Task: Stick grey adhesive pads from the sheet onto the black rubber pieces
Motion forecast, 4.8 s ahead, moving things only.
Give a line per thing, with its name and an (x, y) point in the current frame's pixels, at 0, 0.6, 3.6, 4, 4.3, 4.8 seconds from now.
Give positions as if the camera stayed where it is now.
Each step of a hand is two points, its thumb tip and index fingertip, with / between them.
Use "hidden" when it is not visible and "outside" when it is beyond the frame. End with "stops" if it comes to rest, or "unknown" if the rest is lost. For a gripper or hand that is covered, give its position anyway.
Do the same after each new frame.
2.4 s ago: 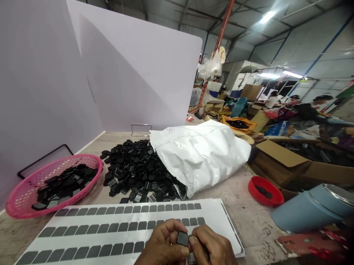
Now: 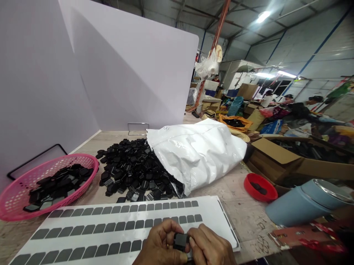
left hand: (187, 263)/(180, 238) (189, 260)/(182, 236) (110, 185)/(114, 178) (119, 189)/(121, 190) (176, 248)/(173, 238) (176, 226)/(177, 223)

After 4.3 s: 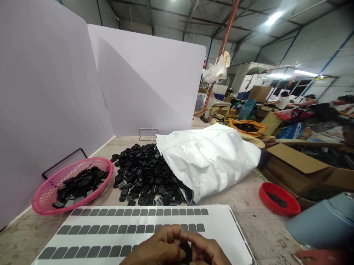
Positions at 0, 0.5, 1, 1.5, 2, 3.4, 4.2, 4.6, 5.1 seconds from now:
black rubber piece: (186, 250) (187, 246) (185, 238) (188, 242) (190, 244) hidden hidden hidden hidden
black rubber piece: hidden hidden hidden hidden hidden hidden hidden (160, 195) (176, 237)
grey adhesive pad: (201, 227) (201, 227) (201, 227) (201, 227) (201, 227) (217, 230) hidden hidden hidden
left hand: (185, 256)/(183, 245) (186, 233)/(186, 230) (191, 251)/(188, 233) (193, 256)/(189, 235) (191, 238)/(188, 240) (134, 191)/(137, 182) (147, 199)/(151, 200) (160, 196)/(163, 194) (183, 224)/(180, 222)

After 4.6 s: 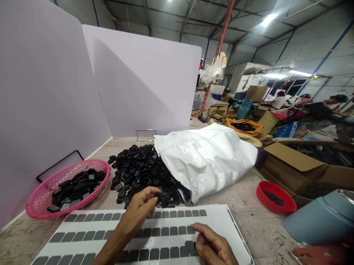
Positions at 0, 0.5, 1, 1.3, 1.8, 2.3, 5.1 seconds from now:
black rubber piece: (157, 196) (174, 239) (174, 234) (180, 236) (183, 238) (185, 242) hidden
grey adhesive pad: hidden hidden (192, 252) (189, 238) (188, 236) (186, 240) hidden
left hand: (158, 197)/(160, 195) (180, 224)/(178, 222) (183, 250)/(182, 222) (188, 250)/(184, 226) (191, 252)/(186, 230) (193, 256)/(188, 235) (146, 203)/(146, 200)

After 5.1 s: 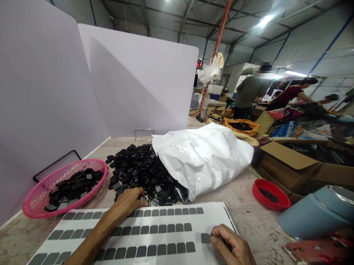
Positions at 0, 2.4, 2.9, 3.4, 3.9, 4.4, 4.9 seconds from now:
black rubber piece: (142, 197) hidden (186, 235) (188, 238) (188, 238) (191, 246) hidden
grey adhesive pad: (206, 238) hidden hidden (189, 236) (189, 236) hidden hidden

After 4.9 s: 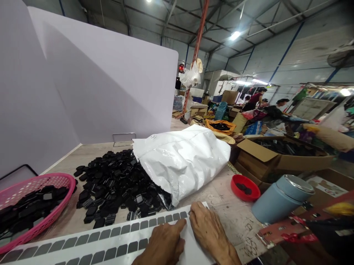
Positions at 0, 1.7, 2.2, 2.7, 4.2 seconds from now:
black rubber piece: hidden hidden hidden (157, 239) (164, 246)
left hand: (179, 243)/(184, 228) (89, 216)/(96, 207) (134, 196)/(136, 201) (162, 223)/(159, 228) outside/(171, 237)

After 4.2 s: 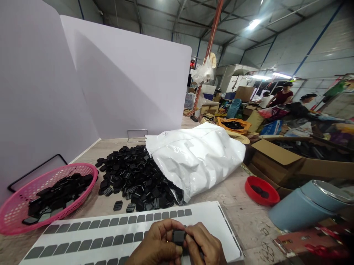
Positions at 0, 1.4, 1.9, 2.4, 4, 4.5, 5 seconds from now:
black rubber piece: hidden hidden hidden hidden hidden (115, 203) (160, 218)
grey adhesive pad: (188, 212) (188, 212) (188, 212) (187, 212) (188, 237) hidden hidden
left hand: (180, 256)/(185, 230) (180, 226)/(179, 228) (184, 244)/(197, 238) (185, 246)/(197, 237) (123, 192)/(122, 197) (117, 208)/(116, 206) (162, 221)/(155, 218)
right hand: (190, 236)/(182, 237) (194, 234)/(189, 241) (200, 210)/(195, 215) (194, 208)/(195, 216) (194, 232)/(193, 242) unknown

